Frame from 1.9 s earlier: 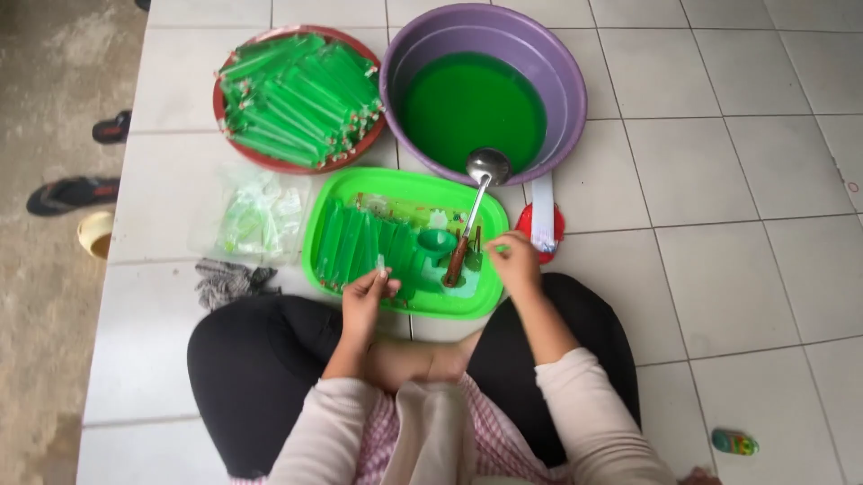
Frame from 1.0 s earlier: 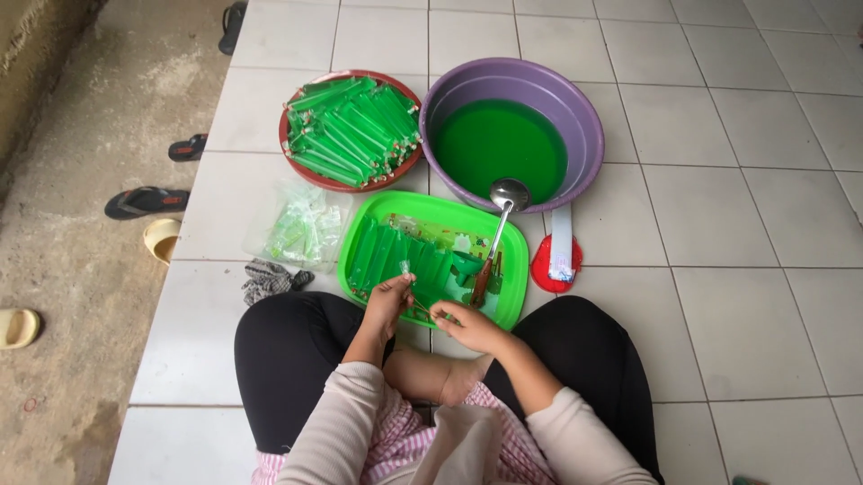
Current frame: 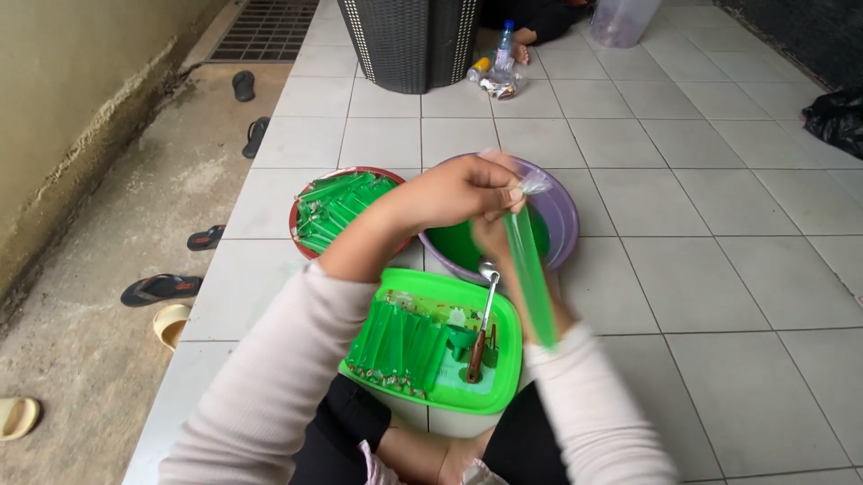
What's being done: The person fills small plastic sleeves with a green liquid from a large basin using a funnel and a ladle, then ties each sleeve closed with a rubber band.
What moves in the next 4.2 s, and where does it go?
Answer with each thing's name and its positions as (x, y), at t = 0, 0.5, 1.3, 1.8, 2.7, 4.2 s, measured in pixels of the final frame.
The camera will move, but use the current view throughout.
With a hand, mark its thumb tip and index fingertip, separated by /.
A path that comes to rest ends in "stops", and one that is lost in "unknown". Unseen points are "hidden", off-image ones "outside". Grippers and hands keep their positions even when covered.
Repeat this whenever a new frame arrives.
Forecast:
narrow plastic ice pop sleeve: (530, 269) (520, 275) (510, 294) (474, 362) (445, 343) (450, 357)
red rubber band: (516, 198) (456, 253) (473, 299) (464, 318) (450, 346) (448, 360)
left hand: (518, 198)/(513, 217) (469, 245)/(475, 248) (471, 303)/(479, 308) (467, 361)/(469, 358) (441, 343)/(446, 342) (446, 362)/(446, 357)
right hand: (484, 204)/(488, 188) (418, 287)/(428, 257) (439, 320)/(450, 308) (482, 324)/(477, 331) (475, 338)/(466, 339) (457, 354)/(454, 353)

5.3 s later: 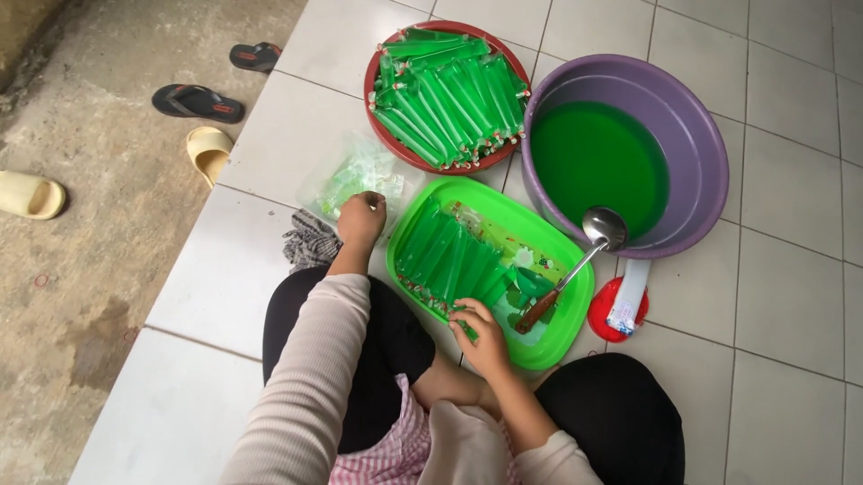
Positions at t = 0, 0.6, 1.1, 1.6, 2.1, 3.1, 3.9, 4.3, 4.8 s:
steel ladle with wooden handle: (569, 276) (569, 276) (569, 276) (569, 276) (569, 276) (569, 276) (583, 302) (662, 297) (663, 283)
small green funnel: (530, 286) (543, 302) (536, 297) (524, 290) (572, 279) (530, 282) (485, 273) (502, 273) (516, 289)
narrow plastic ice pop sleeve: hidden hidden (376, 188) (422, 214) (507, 289) (514, 312) hidden hidden hidden
left hand: (382, 204)/(382, 202) (369, 195)/(356, 180) (370, 205)/(379, 181) (410, 209)/(413, 213) (509, 296)/(506, 283) (513, 310)/(512, 297) (487, 289)/(487, 285) (502, 286)/(498, 288) (513, 301)/(513, 297)
right hand: (452, 323)/(452, 321) (542, 318)/(540, 315) (540, 309)/(545, 295) (533, 306)/(534, 286) (595, 315)/(597, 304) (552, 318)/(546, 310) (563, 362)/(547, 325) (611, 319)/(635, 317) (664, 295)/(674, 297)

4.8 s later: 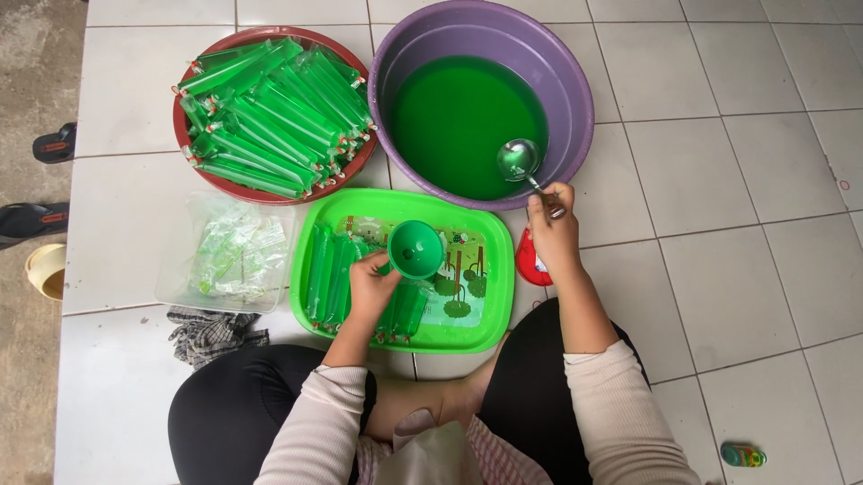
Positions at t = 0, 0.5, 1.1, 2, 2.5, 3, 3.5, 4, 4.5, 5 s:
steel ladle with wooden handle: (535, 186) (526, 199) (491, 274) (512, 224) (529, 185) (522, 197) (516, 248) (532, 264) (532, 268) (539, 231)
small green funnel: (415, 249) (414, 241) (410, 246) (411, 234) (456, 285) (415, 237) (421, 242) stops
narrow plastic ice pop sleeve: hidden hidden hidden (407, 287) (409, 286) (412, 285) (416, 291) (424, 291) stops
left hand: (411, 262)/(408, 258) (405, 265)/(401, 252) (408, 262)/(400, 251) (410, 255)/(406, 248) (459, 290)/(441, 304) (419, 257)/(420, 251) (426, 258)/(425, 252) stops
right hand: (535, 197)/(546, 195) (591, 213)/(583, 208) (541, 330)/(539, 312) (533, 318)/(547, 311) (536, 201)/(544, 197) (589, 206)/(581, 201) (593, 301)/(587, 281) (601, 333)/(594, 317) (606, 349)/(601, 332) (625, 278)/(611, 264)

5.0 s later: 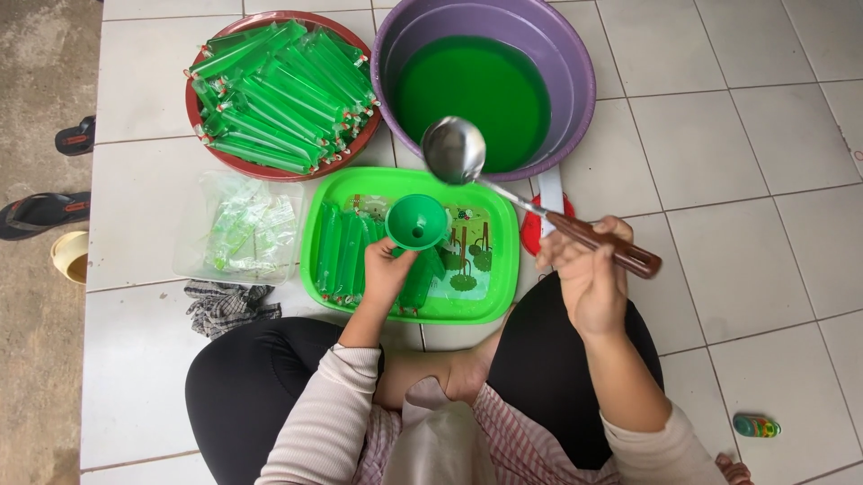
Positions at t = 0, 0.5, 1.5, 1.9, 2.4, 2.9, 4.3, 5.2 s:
steel ladle with wooden handle: (526, 205) (499, 215) (490, 209) stops
small green funnel: (417, 222) (416, 225) (455, 232) stops
narrow plastic ice pop sleeve: (421, 275) (418, 277) (435, 258) (433, 258) (436, 267) (430, 268) (402, 257) (433, 284)
left hand: (423, 245)/(422, 239) (419, 248)/(419, 243) (442, 261)/(439, 242) (432, 255)/(433, 241) (443, 265)/(448, 265) (436, 261)/(443, 258) (385, 235)/(397, 241) (440, 288)/(445, 296)
right hand: (610, 246)/(597, 234) (495, 286)/(473, 260) (443, 254)/(440, 241) (443, 252)/(440, 247) (433, 258)/(429, 258) (408, 279)/(405, 252) (404, 276)/(416, 256) (545, 213)/(560, 210)

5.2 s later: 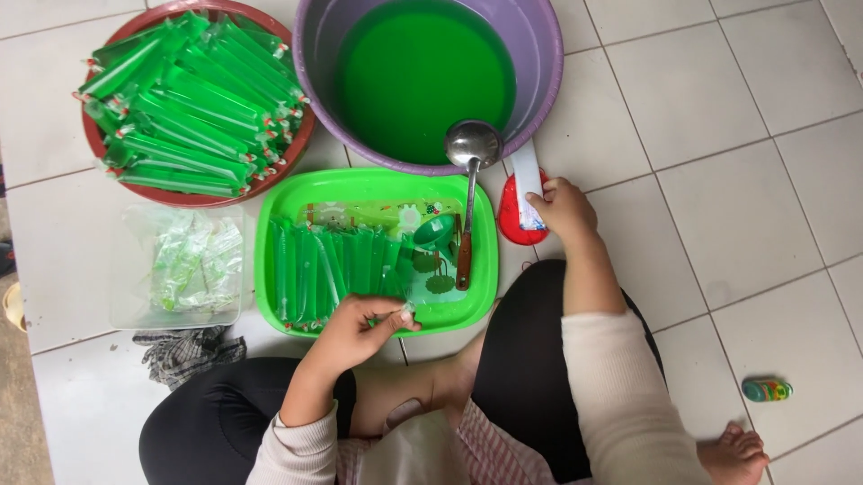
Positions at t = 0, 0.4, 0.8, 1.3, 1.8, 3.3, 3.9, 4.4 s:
narrow plastic ice pop sleeve: (403, 311) (403, 305) (400, 305) (399, 305) (387, 301) (388, 297) (375, 288) (366, 309)
flat white pack of plastic sleeves: (527, 187) (525, 181) (518, 189) (461, 179) stops
red rubber band: hidden hidden hidden hidden (502, 205) (391, 318) (380, 318) (371, 336)
left hand: (412, 314)/(419, 323) (408, 307)/(409, 320) (405, 306)/(409, 315) (403, 306)/(411, 311) (388, 291)/(394, 278) (388, 294)/(396, 295) (371, 272)/(380, 283) (363, 298)/(362, 318)
right hand: (526, 197)/(543, 191) (514, 201)/(540, 192) (530, 191)/(535, 199) (531, 188)/(528, 183) (504, 204)/(501, 200) (395, 343)/(390, 335) (382, 347)/(373, 321) (392, 360)/(386, 348)

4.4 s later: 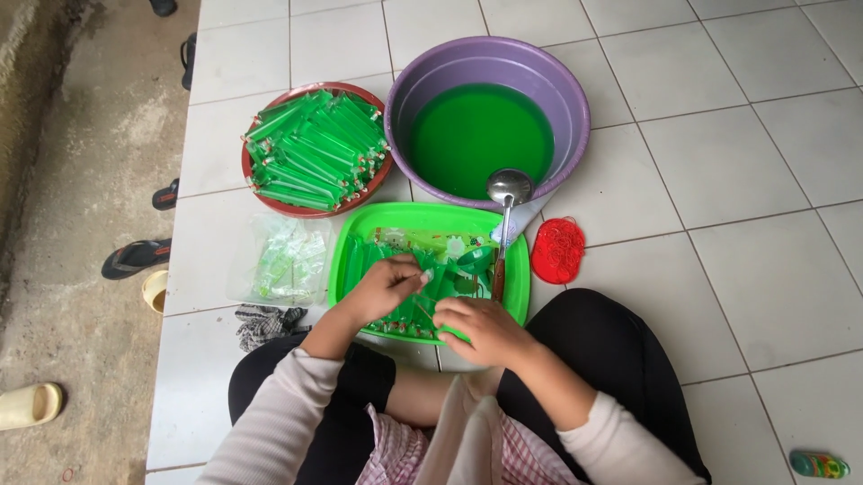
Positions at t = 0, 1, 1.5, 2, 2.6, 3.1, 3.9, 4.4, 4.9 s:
narrow plastic ice pop sleeve: (425, 287) (531, 246) (433, 191) (435, 255) (438, 290) (441, 272) (433, 263) stops
red rubber band: (426, 310) (458, 205) (438, 240) (435, 254) hidden hidden (430, 257) (428, 263) (433, 265)
left hand: (423, 277)/(421, 295) (459, 199)/(460, 210) (439, 227)/(441, 235) (430, 252)/(432, 255) (438, 306)/(430, 303) (429, 281)/(428, 281) (427, 254)/(427, 251) (423, 261)/(422, 254) (426, 269)/(424, 266)
right hand: (441, 334)/(437, 323) (414, 255)/(424, 223) (419, 282)/(422, 277) (448, 249)/(442, 261) (435, 285)/(437, 284) (448, 266)/(446, 270) (446, 265)/(437, 251) (436, 268)/(430, 263) (440, 260)/(436, 260)

